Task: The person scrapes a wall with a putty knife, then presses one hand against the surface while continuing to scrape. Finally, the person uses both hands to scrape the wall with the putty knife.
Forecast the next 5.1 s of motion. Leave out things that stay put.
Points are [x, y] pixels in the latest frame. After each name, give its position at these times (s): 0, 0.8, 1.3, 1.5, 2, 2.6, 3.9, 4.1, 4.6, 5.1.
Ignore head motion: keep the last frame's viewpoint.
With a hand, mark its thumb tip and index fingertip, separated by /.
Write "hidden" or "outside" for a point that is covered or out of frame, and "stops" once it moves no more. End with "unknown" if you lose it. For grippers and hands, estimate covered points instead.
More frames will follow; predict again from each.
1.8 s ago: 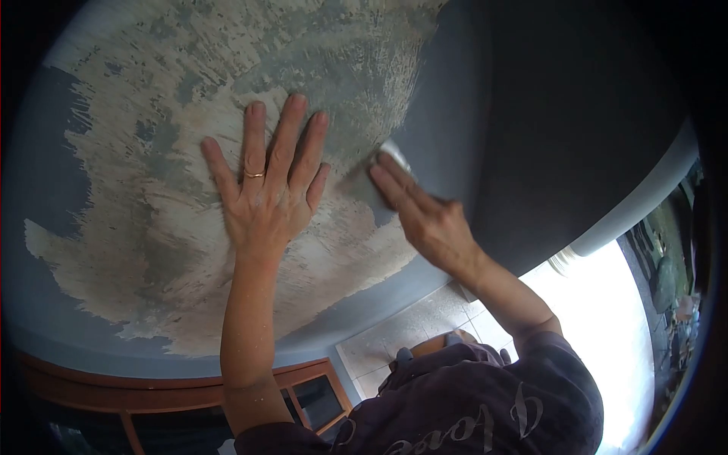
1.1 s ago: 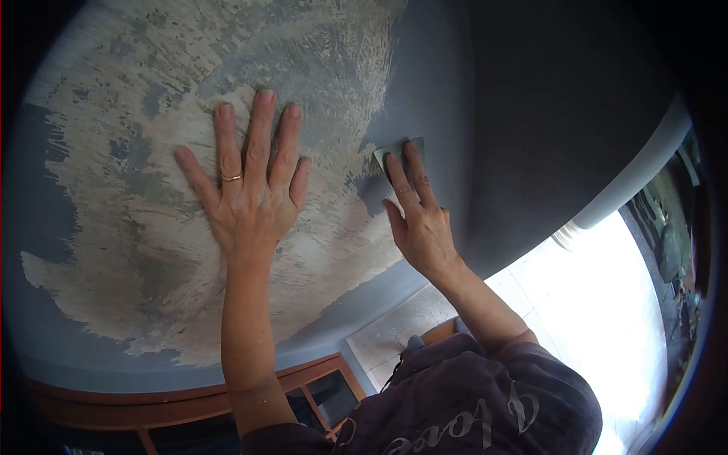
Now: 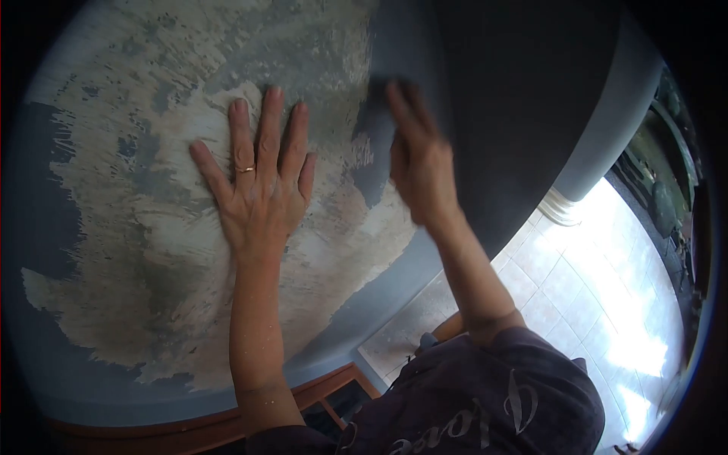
metal putty knife with wooden handle: [404, 108] [362, 217] [362, 188] [364, 186] [362, 182] [359, 183] stops
left hand: [309, 155]/[305, 103] [341, 205]/[368, 200] [361, 175]/[373, 178] [362, 172]/[373, 176] [357, 170]/[371, 175] [354, 173]/[372, 187] [352, 166]/[368, 182] [352, 170]/[366, 192] [354, 165]/[369, 182] [351, 165]/[366, 179]
right hand: [408, 140]/[400, 85] [380, 257]/[394, 199] [394, 232]/[399, 198] [396, 229]/[401, 202] [393, 226]/[394, 206] [388, 229]/[391, 212] [379, 227]/[381, 214] stops

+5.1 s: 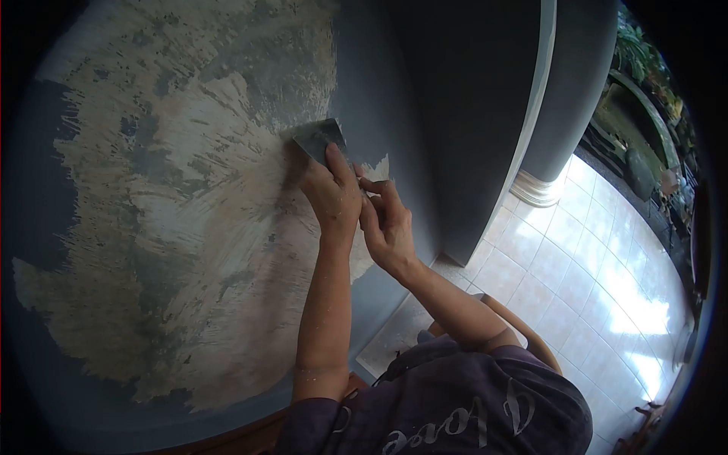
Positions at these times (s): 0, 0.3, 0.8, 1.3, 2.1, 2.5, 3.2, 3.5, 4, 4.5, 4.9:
metal putty knife with wooden handle: [337, 157] [329, 180] [332, 144] [334, 136] [332, 142] [338, 155] [333, 161] [348, 192] [353, 197] [363, 223] [363, 225]
left hand: [333, 141]/[347, 158] [328, 167]/[345, 182] [333, 133]/[341, 154] [332, 129]/[342, 150] [330, 134]/[346, 156] [335, 143]/[349, 163] [332, 151]/[346, 166] [343, 183]/[356, 194] [352, 189]/[360, 193] [361, 217]/[372, 215] [360, 219]/[371, 220]
right hand: [365, 202]/[364, 187] [360, 222]/[360, 198] [364, 189]/[360, 171] [366, 189]/[361, 167] [366, 191]/[361, 169] [371, 198]/[365, 177] [367, 203]/[360, 183] [376, 231]/[374, 203] [382, 230]/[379, 206] [392, 240]/[387, 223] [394, 241]/[387, 226]

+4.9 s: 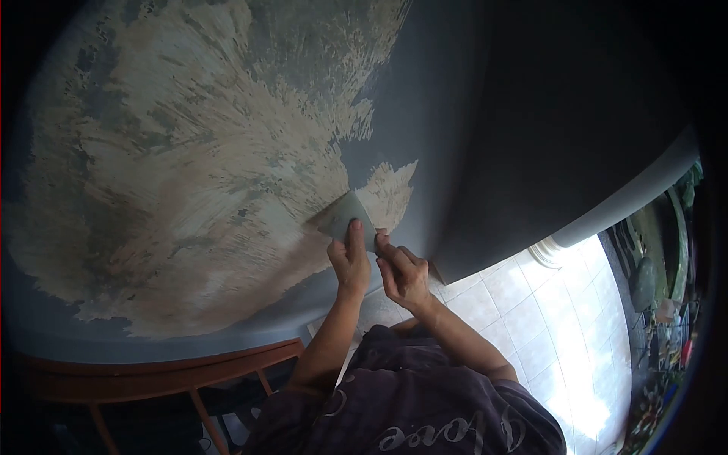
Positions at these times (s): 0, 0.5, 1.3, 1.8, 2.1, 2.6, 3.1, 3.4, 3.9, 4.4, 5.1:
metal putty knife with wooden handle: [357, 229] [354, 202] [359, 220] [363, 220] [355, 229] [378, 218] [365, 198] [366, 200] [360, 198] [362, 203] [362, 204]
left hand: [355, 222]/[368, 225] [357, 196]/[372, 208] [357, 214]/[375, 220] [362, 215]/[368, 215] [356, 225]/[367, 219] [381, 223]/[383, 215] [363, 198]/[371, 189] [364, 198]/[373, 191] stops
right hand: [383, 260]/[382, 241] [380, 237]/[380, 217] [380, 252]/[381, 234] [393, 248]/[391, 220] [376, 247]/[376, 227] [394, 241]/[397, 227] [396, 223]/[386, 208] [396, 224]/[388, 210] [390, 224]/[380, 211] stops

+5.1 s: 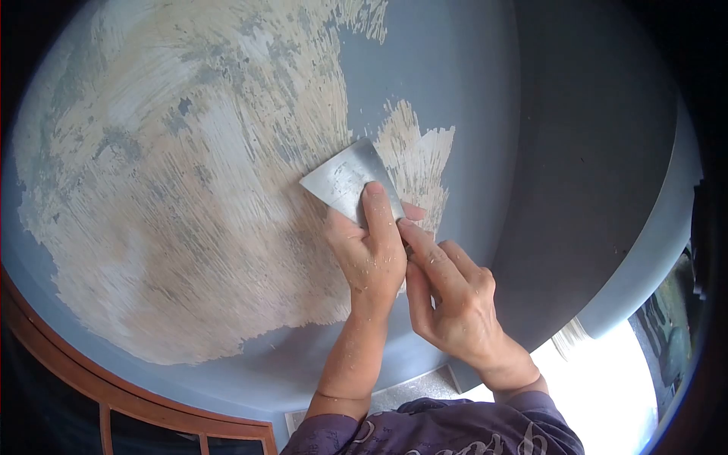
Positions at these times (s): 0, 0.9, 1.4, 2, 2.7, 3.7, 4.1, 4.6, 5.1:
metal putty knife with wooden handle: [373, 199] [369, 157] [361, 171] [376, 201] [375, 190] [365, 173] [371, 188] [373, 183] [376, 194]
left hand: [374, 174]/[396, 191] [367, 137]/[396, 158] [363, 157]/[389, 175] [380, 185]/[392, 192] [380, 173]/[390, 184] [374, 161]/[388, 175] [375, 175]/[400, 200] [381, 171]/[394, 186] [383, 177]/[396, 198]
right hand: [414, 261]/[409, 215] [421, 233]/[413, 185] [407, 243]/[404, 193] [419, 268]/[417, 221] [431, 260]/[415, 214] [411, 246]/[409, 200] [416, 258]/[411, 210] [424, 250]/[413, 207] [423, 257]/[414, 216]

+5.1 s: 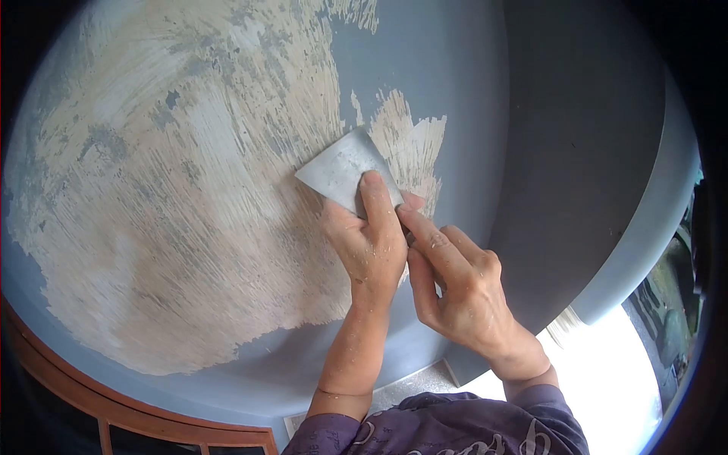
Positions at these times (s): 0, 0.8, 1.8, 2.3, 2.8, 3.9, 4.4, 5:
metal putty knife with wooden handle: [371, 188] [365, 170] [359, 132] [360, 139] [354, 105] [370, 190] stops
left hand: [378, 170]/[391, 191] [373, 155]/[395, 181] [368, 116]/[390, 146] [364, 121]/[395, 152] [361, 89]/[387, 121] [368, 173]/[383, 177] [365, 177]/[383, 185] [372, 181]/[391, 192]
right hand: [422, 251]/[412, 208] [419, 239]/[409, 195] [423, 207]/[411, 159] [423, 201]/[405, 153] [427, 181]/[407, 128] [407, 276]/[419, 227] [411, 269]/[416, 225] [415, 269]/[421, 222]

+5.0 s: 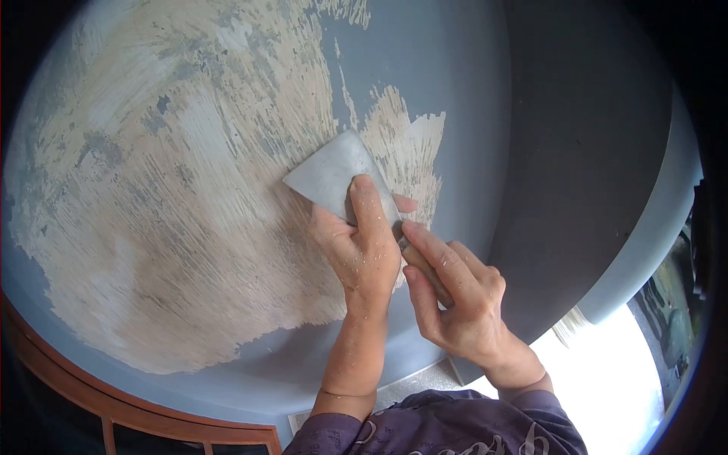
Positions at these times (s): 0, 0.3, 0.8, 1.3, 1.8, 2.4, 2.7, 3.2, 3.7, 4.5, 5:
metal putty knife with wooden handle: [363, 193] [361, 185] [365, 193] [357, 161] [360, 169] [346, 126] [346, 116] [353, 119] [353, 104] [357, 196] [365, 201]
left hand: [366, 181]/[387, 192] [360, 171]/[385, 188] [362, 168]/[386, 184] [361, 147]/[381, 164] [358, 145]/[388, 168] [351, 111]/[376, 136] [346, 97]/[376, 119] [357, 104]/[389, 129] [353, 88]/[385, 107] [356, 183]/[380, 195] [364, 182]/[388, 202]
right hand: [412, 271]/[416, 223] [413, 266]/[415, 217] [417, 263]/[417, 220] [411, 241]/[413, 191] [418, 243]/[415, 197] [416, 208]/[408, 161] [419, 199]/[408, 153] [428, 196]/[417, 147] [427, 183]/[422, 130] [411, 273]/[405, 228] [414, 272]/[414, 228]

